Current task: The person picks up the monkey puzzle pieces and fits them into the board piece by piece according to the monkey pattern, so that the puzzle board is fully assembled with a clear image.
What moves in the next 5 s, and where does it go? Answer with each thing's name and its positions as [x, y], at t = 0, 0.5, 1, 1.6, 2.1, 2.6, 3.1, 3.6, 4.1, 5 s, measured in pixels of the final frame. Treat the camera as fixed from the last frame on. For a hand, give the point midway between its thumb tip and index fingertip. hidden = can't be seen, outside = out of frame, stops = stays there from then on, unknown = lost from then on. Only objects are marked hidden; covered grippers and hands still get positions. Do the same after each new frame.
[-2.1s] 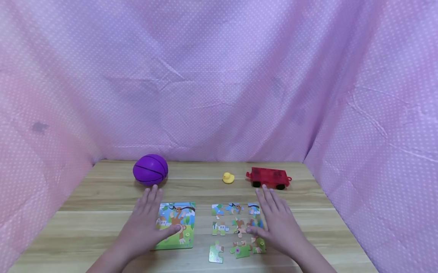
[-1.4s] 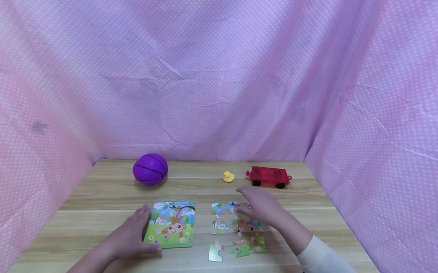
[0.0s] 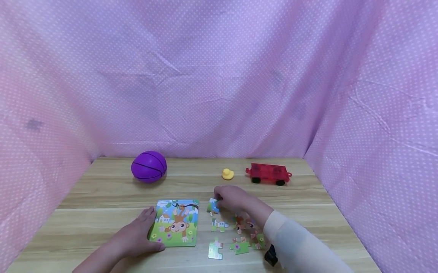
sky and cloud corner puzzle piece: [214, 206] [193, 198] [174, 209] [166, 209] [164, 207] stops
right hand: [214, 205] [191, 197] [173, 207] [167, 214] [163, 212] [161, 211] [160, 211] [189, 188] [223, 193] [227, 208]

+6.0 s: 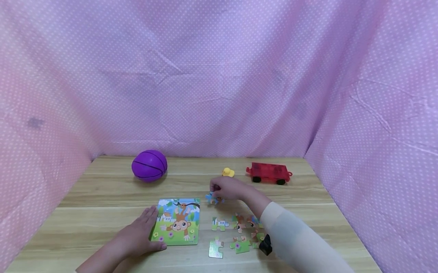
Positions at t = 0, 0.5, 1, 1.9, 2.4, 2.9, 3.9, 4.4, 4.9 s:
monkey tail and branch puzzle piece: [213, 199] [192, 203] [179, 206] [176, 206] [176, 205] [176, 205] [178, 205] stops
right hand: [210, 196] [187, 202] [176, 202] [171, 212] [170, 211] [170, 211] [173, 215] [194, 195] [224, 188]

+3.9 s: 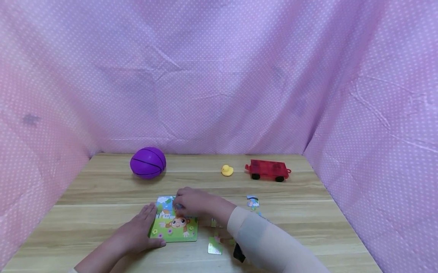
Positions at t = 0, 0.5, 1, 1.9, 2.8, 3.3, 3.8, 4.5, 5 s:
sky and branch corner puzzle piece: [253, 201] [253, 201] [253, 201] [251, 199] [251, 198] [244, 194] [220, 194] [194, 203] [192, 203]
right hand: [172, 212] [193, 192] [223, 185] [247, 203] [247, 200] [241, 192] [216, 190] [190, 199] [184, 209]

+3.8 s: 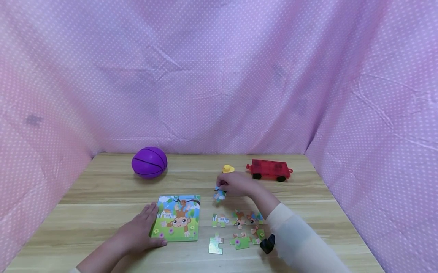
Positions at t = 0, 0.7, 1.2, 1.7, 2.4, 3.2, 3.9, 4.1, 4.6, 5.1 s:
sky and branch corner puzzle piece: [220, 193] [194, 203] [193, 203] [192, 202] stops
right hand: [217, 190] [190, 199] [185, 208] [184, 208] [185, 207] [184, 208] [185, 219] [185, 220] [182, 223] [179, 225]

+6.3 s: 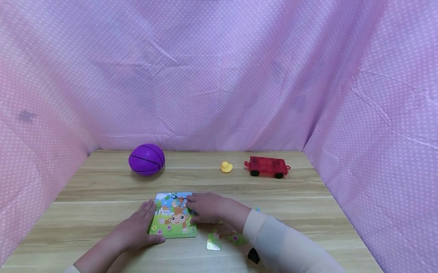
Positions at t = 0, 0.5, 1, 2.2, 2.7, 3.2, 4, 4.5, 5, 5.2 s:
white house puzzle piece: [217, 218] [217, 218] [216, 218] [193, 212] [171, 216] [163, 216] [162, 213] stops
right hand: [183, 216] [192, 202] [215, 218] [191, 210] [169, 213] [163, 215] [161, 219] [160, 219] [159, 229] [159, 228]

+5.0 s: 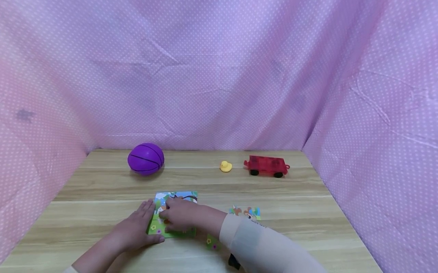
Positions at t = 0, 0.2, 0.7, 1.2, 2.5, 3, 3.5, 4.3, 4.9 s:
green flower corner puzzle piece: [213, 241] [213, 241] [213, 241] [213, 241] [211, 244] [202, 243] [175, 228] [160, 225] [159, 225]
right hand: [158, 229] [158, 227] [161, 230] [179, 213] [206, 252] [194, 240] [168, 219] [157, 221] [159, 221]

